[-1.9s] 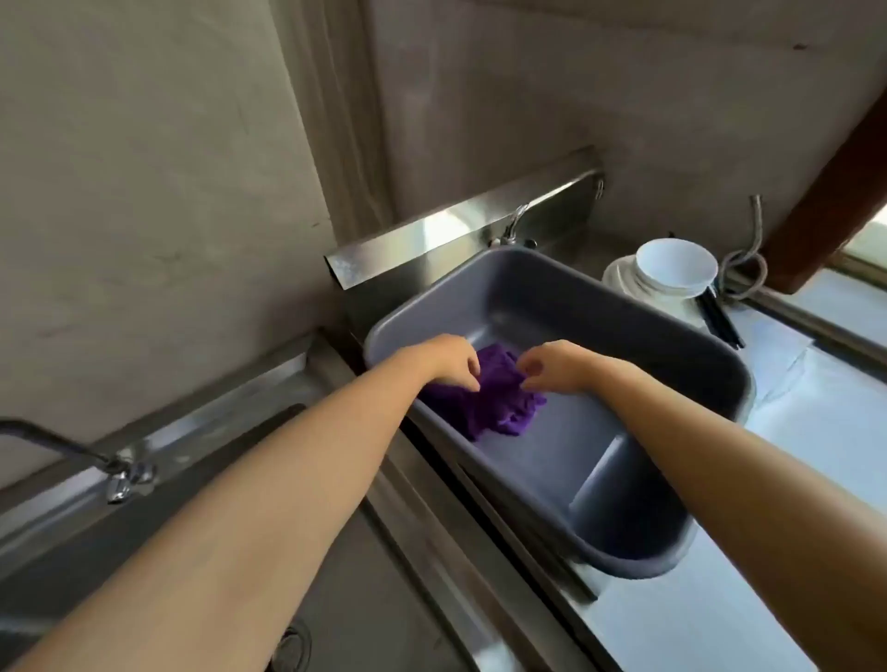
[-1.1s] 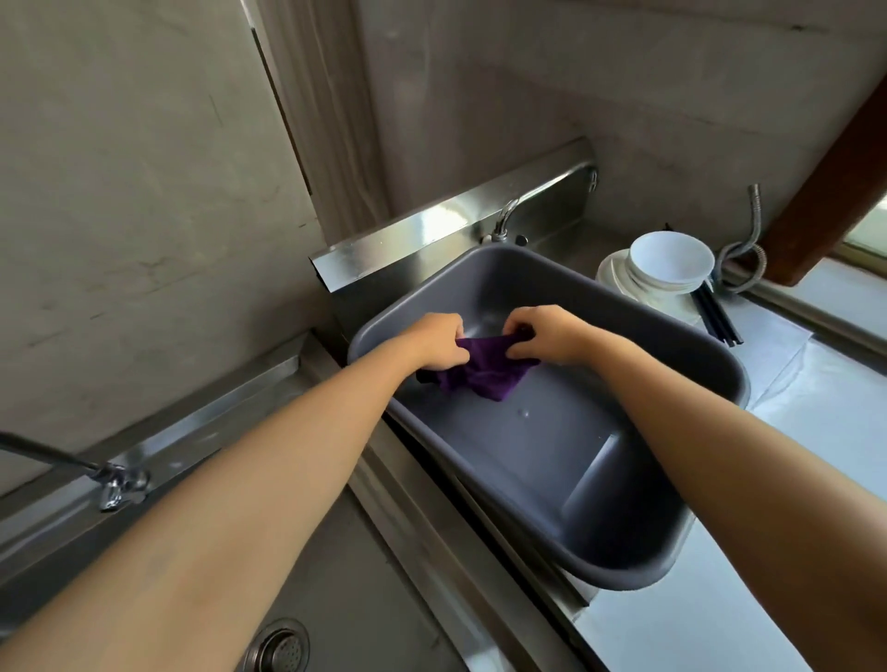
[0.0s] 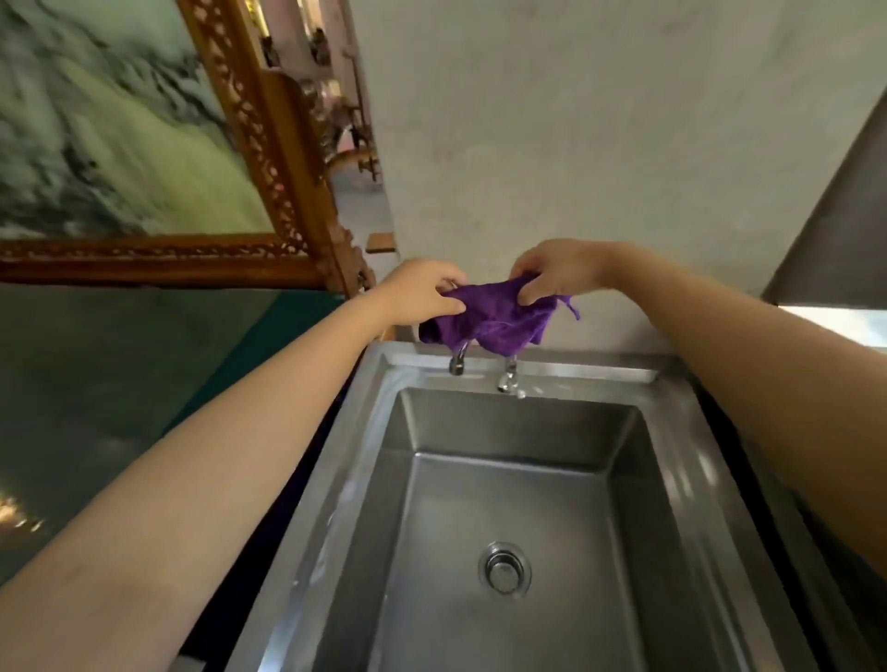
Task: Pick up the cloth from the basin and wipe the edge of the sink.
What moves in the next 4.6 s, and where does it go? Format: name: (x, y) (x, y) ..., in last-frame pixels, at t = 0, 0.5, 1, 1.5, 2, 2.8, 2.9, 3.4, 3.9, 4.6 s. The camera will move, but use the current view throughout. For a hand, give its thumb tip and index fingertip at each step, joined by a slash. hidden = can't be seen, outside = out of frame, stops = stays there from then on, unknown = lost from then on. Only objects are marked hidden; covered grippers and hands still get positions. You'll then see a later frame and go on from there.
purple cloth: (496, 314) (365, 409) (368, 433) (362, 428) (380, 415) (454, 384) (434, 383) (394, 383) (383, 384) (352, 413)
left hand: (465, 308)/(469, 291) (341, 408)/(342, 411) (356, 440)/(353, 434) (351, 432)/(343, 417) (357, 426)/(347, 417) (371, 411)/(354, 388) (371, 411)/(354, 389) (371, 410)/(355, 387) (367, 427)/(348, 415) (347, 473)/(331, 458)
right hand: (519, 300)/(515, 298) (381, 390)/(382, 382) (369, 408)/(386, 392) (347, 433)/(366, 400) (370, 417)/(373, 397) (442, 376)/(463, 363) (420, 378)/(434, 362) (381, 385)/(375, 369) (371, 389)/(374, 363) (333, 410)/(327, 401)

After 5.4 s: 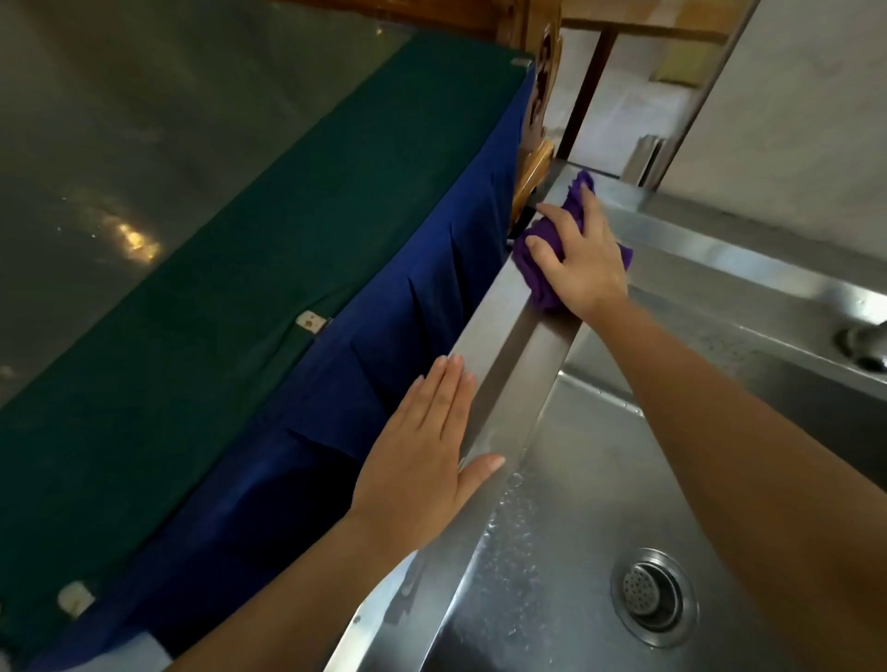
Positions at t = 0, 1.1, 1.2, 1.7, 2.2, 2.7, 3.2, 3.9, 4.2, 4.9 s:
purple cloth: (561, 249) (397, 562) (376, 600) outside outside outside outside (389, 624) outside outside
left hand: (498, 445)/(459, 377) outside outside outside outside outside outside outside outside outside
right hand: (533, 236)/(542, 205) (331, 563)/(372, 492) (305, 606)/(354, 524) outside outside/(334, 665) outside outside (347, 641)/(401, 556) outside outside

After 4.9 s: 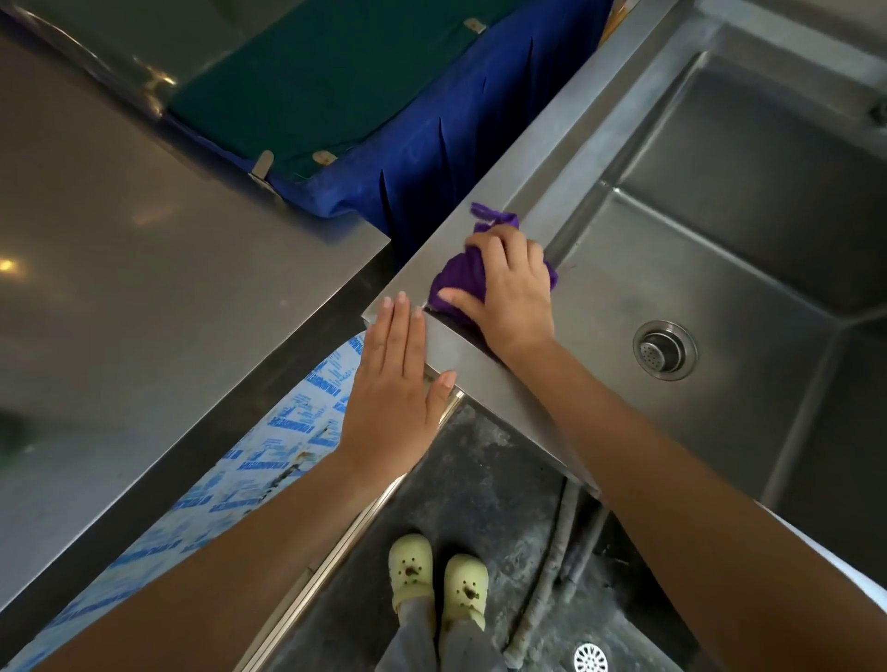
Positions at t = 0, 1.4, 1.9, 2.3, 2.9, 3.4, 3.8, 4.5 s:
purple cloth: (480, 272) (688, 484) (662, 455) (825, 575) outside outside outside outside
left hand: (449, 361)/(413, 311) (595, 422)/(591, 358) (586, 416)/(569, 370) (644, 452)/(634, 390) (866, 615)/(852, 532) outside/(886, 557) outside/(884, 558) outside
right hand: (440, 285)/(473, 237) (682, 476)/(687, 470) (629, 445)/(629, 434) (791, 563)/(788, 545) outside outside outside outside

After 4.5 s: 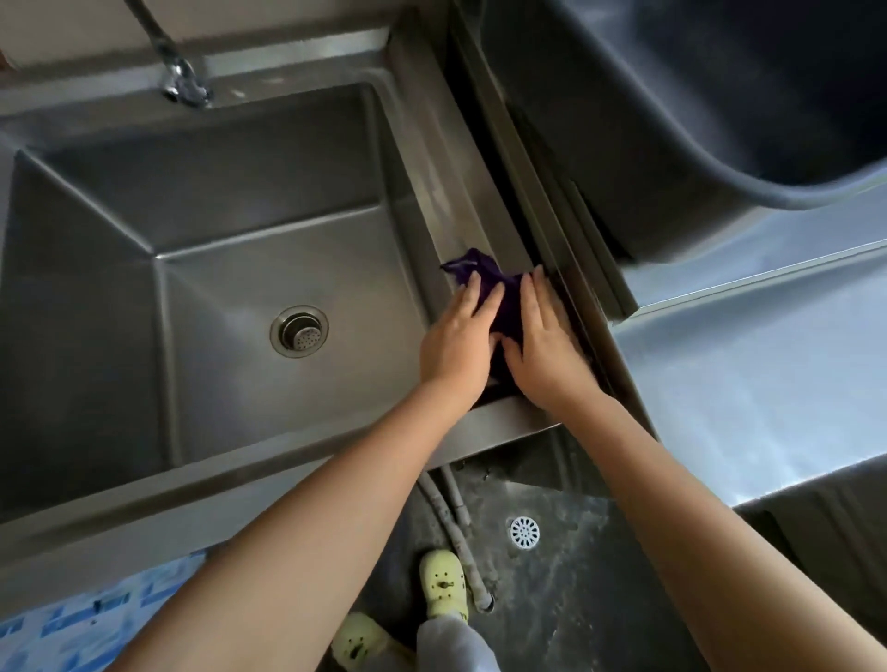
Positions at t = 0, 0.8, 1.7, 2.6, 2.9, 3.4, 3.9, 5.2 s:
purple cloth: (492, 302) (447, 174) (412, 88) (378, 43) (354, 60) (228, 68) (327, 61) (382, 39)
left hand: (490, 323)/(497, 272) (436, 182)/(439, 153) (404, 93)/(406, 72) (378, 52)/(384, 45) (288, 74)/(277, 55) (251, 144)/(226, 128) (274, 111)/(245, 79) (310, 83)/(290, 57)
right hand: (507, 332)/(528, 271) (437, 227)/(486, 173) (394, 123)/(438, 72) (367, 84)/(386, 19) (356, 78)/(360, 43) (233, 81)/(228, 51) (331, 74)/(337, 55) (379, 47)/(395, 22)

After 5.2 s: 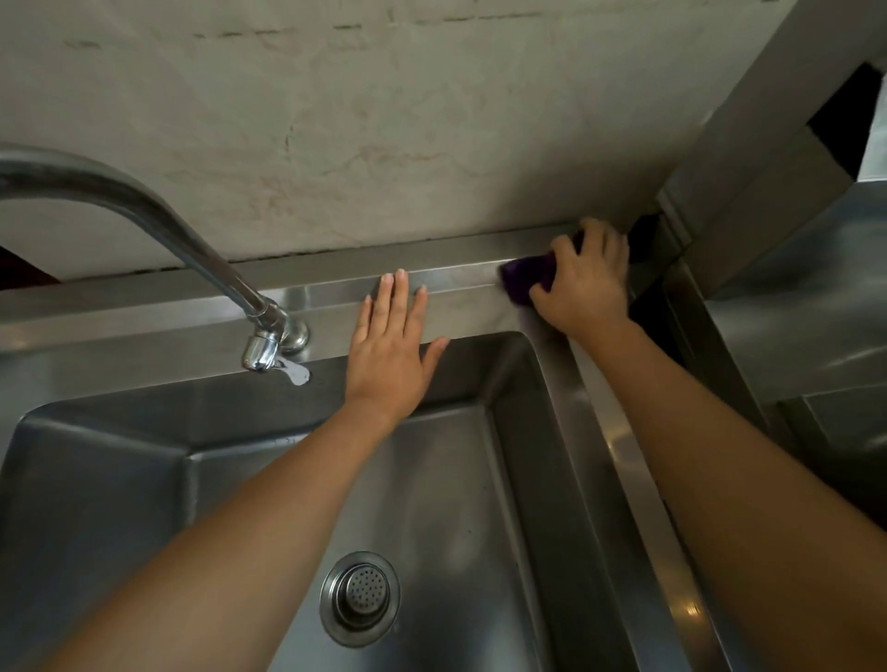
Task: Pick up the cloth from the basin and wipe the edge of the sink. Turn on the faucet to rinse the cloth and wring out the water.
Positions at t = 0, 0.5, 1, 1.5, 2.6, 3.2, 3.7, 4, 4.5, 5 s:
purple cloth: (543, 272) (559, 329) (492, 255) (484, 274) (322, 483) (218, 481) (191, 473) (195, 474) (205, 492) (215, 501)
chrome faucet handle: (294, 371) (294, 371) (294, 371) (294, 371) (294, 371) (263, 370) (263, 371) (267, 369) (280, 372) (280, 372)
left hand: (444, 335)/(416, 286) (445, 335)/(417, 285) (443, 336)/(415, 289) (441, 336)/(415, 285) (302, 458)/(341, 460) (211, 472)/(219, 458) (179, 466)/(185, 452) (181, 468)/(187, 453) (205, 483)/(201, 466) (176, 458)/(208, 446)
right hand: (540, 285)/(564, 252) (554, 361)/(573, 324) (482, 274)/(498, 259) (481, 302)/(493, 290) (334, 446)/(331, 453) (234, 341)/(259, 394) (245, 348)/(261, 369) (252, 347)/(261, 369) (301, 330)/(316, 346) (217, 495)/(235, 445)

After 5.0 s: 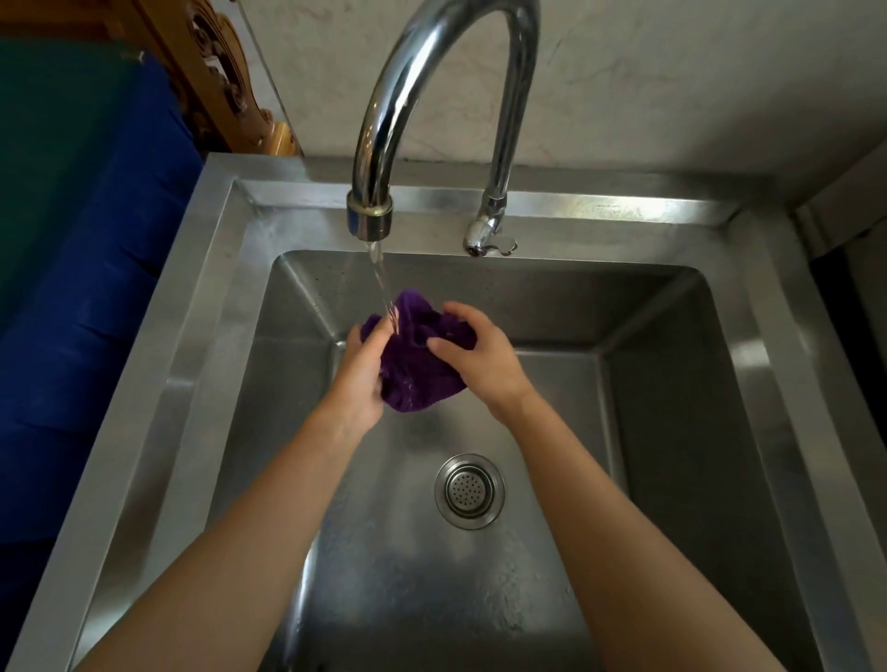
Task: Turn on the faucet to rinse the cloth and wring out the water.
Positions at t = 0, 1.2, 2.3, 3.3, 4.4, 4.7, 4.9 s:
purple cloth: (416, 353) (423, 370) (401, 367) (415, 366) (409, 400) (404, 409) (410, 399)
left hand: (404, 306)/(398, 317) (397, 328)/(405, 337) (397, 323)/(413, 331) (381, 344)/(410, 346) (389, 375)/(400, 373) (399, 372)/(416, 379) (391, 372)/(407, 384)
right hand: (430, 343)/(439, 311) (439, 312)/(440, 343) (408, 345)/(403, 324) (441, 310)/(423, 310) (421, 377)/(420, 371) (400, 358)/(410, 367) (420, 358)/(419, 366)

